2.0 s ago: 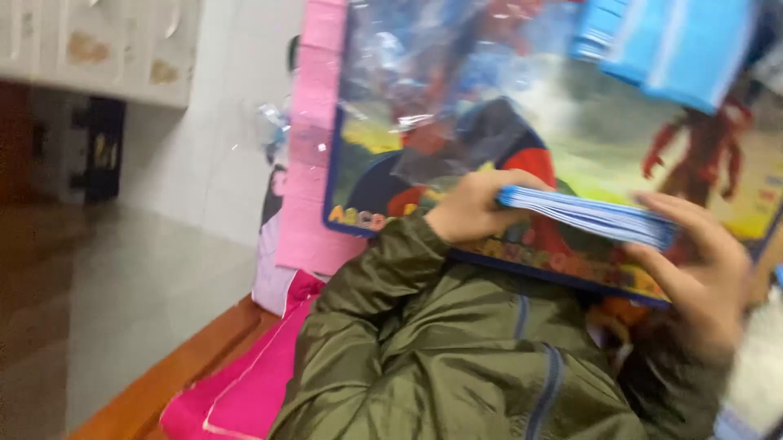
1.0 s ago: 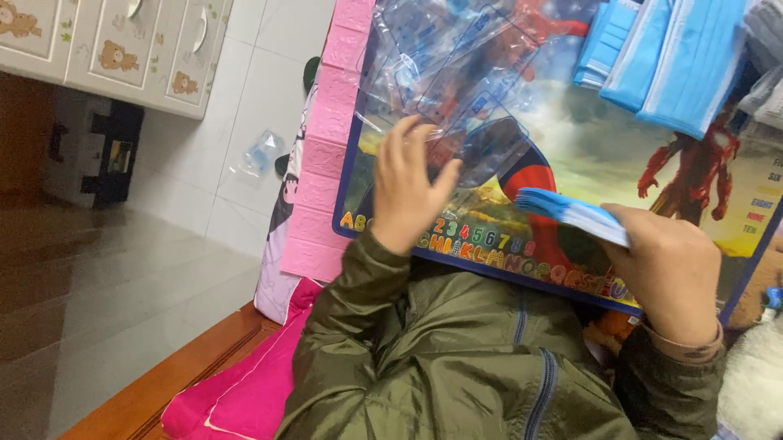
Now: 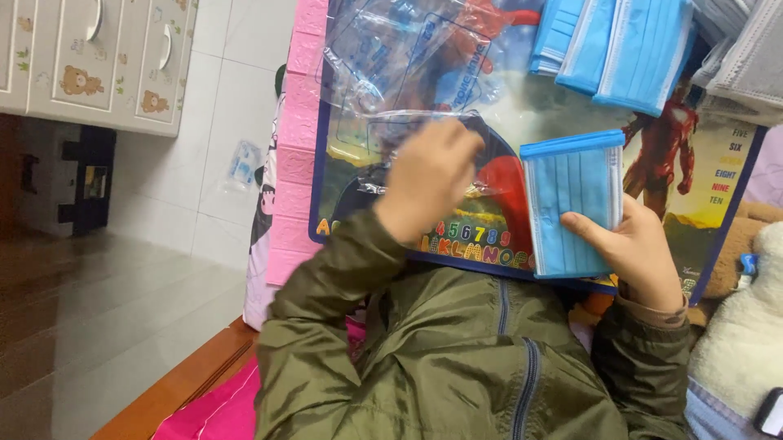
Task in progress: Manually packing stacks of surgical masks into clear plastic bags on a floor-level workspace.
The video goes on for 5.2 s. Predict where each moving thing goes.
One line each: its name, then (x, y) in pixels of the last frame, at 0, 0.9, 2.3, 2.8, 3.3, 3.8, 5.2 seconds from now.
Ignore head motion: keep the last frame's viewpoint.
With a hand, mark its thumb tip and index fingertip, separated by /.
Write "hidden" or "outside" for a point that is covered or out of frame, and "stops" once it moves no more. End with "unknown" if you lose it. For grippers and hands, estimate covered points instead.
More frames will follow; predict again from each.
stack of blue surgical masks: (573, 205) (545, 211) (514, 233) (515, 232) (540, 222) (517, 230) (517, 240)
clear plastic bag with blue print: (434, 153) (432, 123) (439, 137) (463, 99) (545, 98) (517, 102) (515, 113)
left hand: (467, 157)/(474, 144) (468, 173)/(482, 151) (500, 181)/(519, 166) (520, 190)/(548, 180) (509, 216)/(501, 146) (470, 162)/(498, 151) (483, 180)/(477, 139)
right hand: (571, 222)/(584, 208) (559, 206)/(561, 181) (513, 217)/(526, 197) (520, 203)/(522, 185) (568, 199)/(564, 211) (526, 210)/(524, 202) (530, 211)/(523, 210)

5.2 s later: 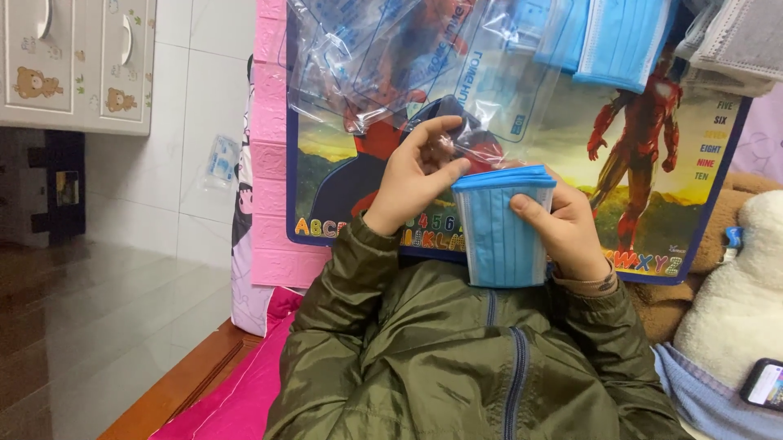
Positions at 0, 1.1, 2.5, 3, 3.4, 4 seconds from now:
left hand: (466, 166)/(457, 122) (452, 152)/(449, 134) (464, 172)/(458, 145) (448, 166)/(448, 154) (452, 167)/(462, 146) (460, 169)/(452, 156)
right hand: (515, 197)/(508, 196) (520, 197)/(521, 201) (532, 194)/(534, 196) (533, 191)/(534, 193) (534, 192)/(536, 195) (530, 196)/(532, 200)

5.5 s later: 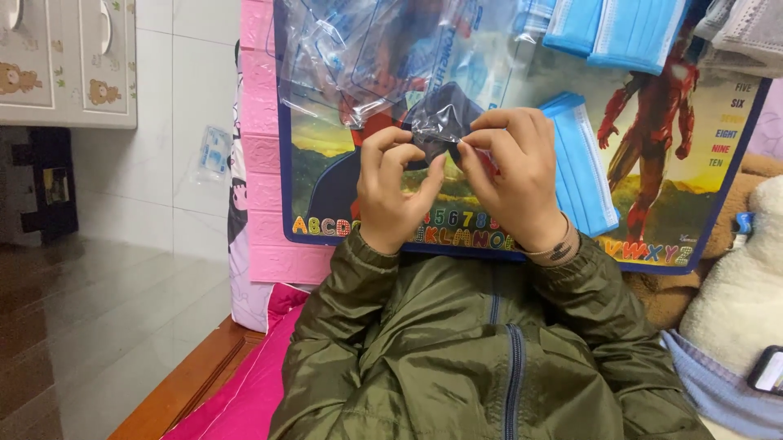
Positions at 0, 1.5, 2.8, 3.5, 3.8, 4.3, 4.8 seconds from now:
stack of blue surgical masks: (575, 169) (575, 169) (575, 169) (545, 180) (534, 180) (548, 191) (487, 235)
clear plastic bag with blue print: (471, 76) (440, 72) (407, 73) (419, 73) (419, 68) (431, 62) (450, 64)
left hand: (439, 154)/(422, 151) (408, 130)/(410, 119) (414, 118)/(412, 121) (437, 164)/(427, 113) (433, 156)/(424, 109) (429, 144)/(432, 122) (446, 145)/(442, 130)
right hand: (460, 136)/(465, 143) (446, 143)/(449, 150) (451, 180)/(457, 190) (540, 163)/(577, 128) (524, 165)/(564, 135) (542, 185)/(551, 158) (487, 194)/(473, 190)

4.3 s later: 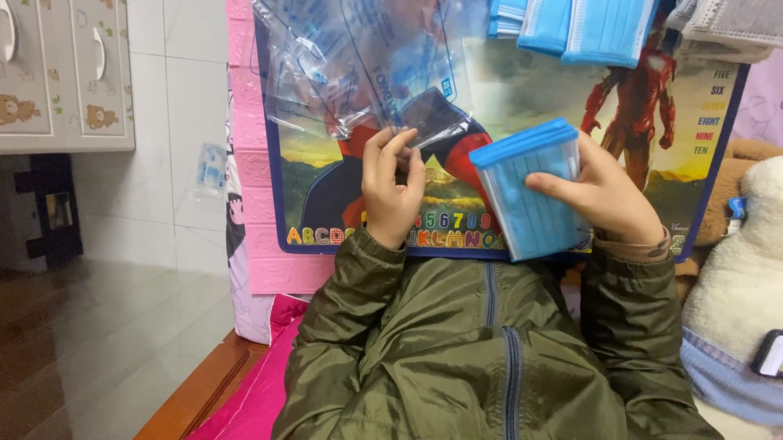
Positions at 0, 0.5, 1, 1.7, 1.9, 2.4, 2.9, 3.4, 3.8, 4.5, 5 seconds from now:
stack of blue surgical masks: (531, 189) (472, 237) (463, 256) (468, 241) (468, 242) (473, 209) (479, 191) (483, 183) (476, 192) (474, 205) (468, 209)
clear plastic bag with blue print: (410, 71) (428, 73) (438, 90) (436, 83) (434, 83) (426, 82) (409, 78) (427, 75) (417, 79) (405, 81) (417, 82)
left hand: (415, 150)/(415, 129) (430, 151)/(424, 136) (438, 147)/(425, 139) (438, 162)/(432, 146) (441, 168)/(433, 150) (429, 162)/(429, 143) (424, 165)/(424, 157) (431, 170)/(429, 157) (432, 168)/(434, 154) (411, 154)/(393, 134) (420, 152)/(412, 154)
right hand: (529, 184)/(537, 157) (475, 196)/(462, 192) (450, 223)/(437, 212) (459, 202)/(458, 192) (457, 204)/(459, 190) (482, 165)/(494, 148) (493, 155)/(515, 141) (505, 149)/(529, 132) (467, 167)/(506, 120) (462, 172)/(489, 153) (457, 173)/(482, 158)

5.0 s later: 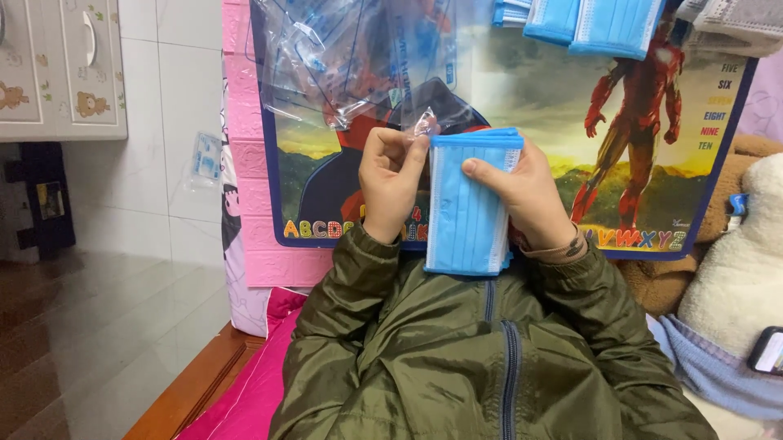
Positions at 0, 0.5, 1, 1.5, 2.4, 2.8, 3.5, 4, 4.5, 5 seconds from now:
stack of blue surgical masks: (471, 202) (472, 198) (469, 196) (467, 195) (453, 189) (456, 188) (475, 185) (471, 181) (479, 189) (472, 176)
clear plastic bag with blue print: (418, 67) (433, 70) (419, 86) (446, 74) (439, 79) (430, 76) (460, 83) (469, 91) (489, 99) (478, 96)
left hand: (421, 142)/(413, 144) (429, 163)/(431, 126) (461, 180)/(449, 131) (453, 169)/(444, 142) (460, 161)/(433, 153) (464, 166)/(438, 154) (444, 156)/(446, 152) (445, 161)/(445, 149) (453, 165)/(454, 149) (461, 169)/(442, 152)
right hand: (459, 164)/(485, 149) (474, 155)/(492, 147) (468, 163)/(486, 109) (515, 143)/(510, 119) (498, 163)/(499, 146) (507, 154)/(499, 153) (518, 163)/(514, 166) (523, 154)/(516, 159) (506, 166)/(513, 158) (493, 170)/(498, 163)

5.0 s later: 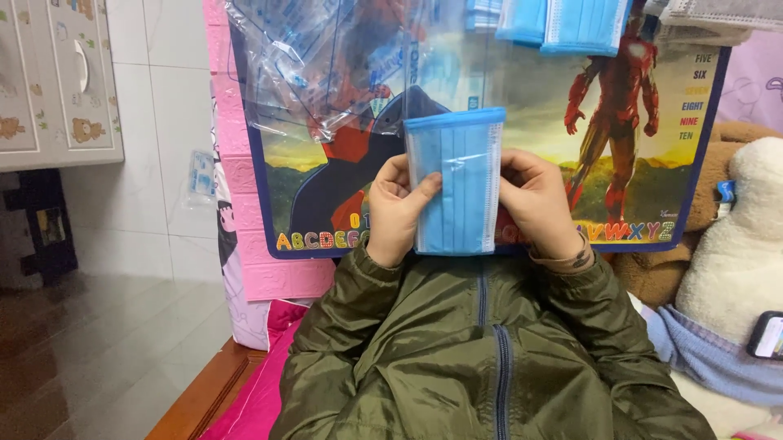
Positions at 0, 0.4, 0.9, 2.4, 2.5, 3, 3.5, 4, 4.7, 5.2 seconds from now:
stack of blue surgical masks: (455, 182) (434, 178) (440, 145) (430, 91) (430, 91) (412, 103) (431, 113) (469, 211) (474, 191) (475, 189)
clear plastic bag with blue print: (455, 104) (424, 109) (440, 107) (430, 94) (430, 94) (415, 106) (433, 116) (471, 210) (475, 190) (477, 189)
left hand: (444, 176)/(425, 160) (402, 154)/(404, 171) (425, 179)/(418, 183) (428, 180)/(427, 178) (433, 184)/(427, 180) (471, 202)/(475, 200) (498, 224)/(510, 212) (470, 196)/(457, 125) (490, 167)/(466, 157) (480, 161)/(456, 161)
right hand: (475, 175)/(479, 167) (464, 197)/(470, 191) (467, 179)/(477, 171) (497, 169)/(481, 145) (492, 168)/(479, 148) (475, 145)/(489, 149) (497, 135)/(512, 127) (534, 197)/(526, 169) (535, 139)/(548, 110) (534, 149)/(533, 131)

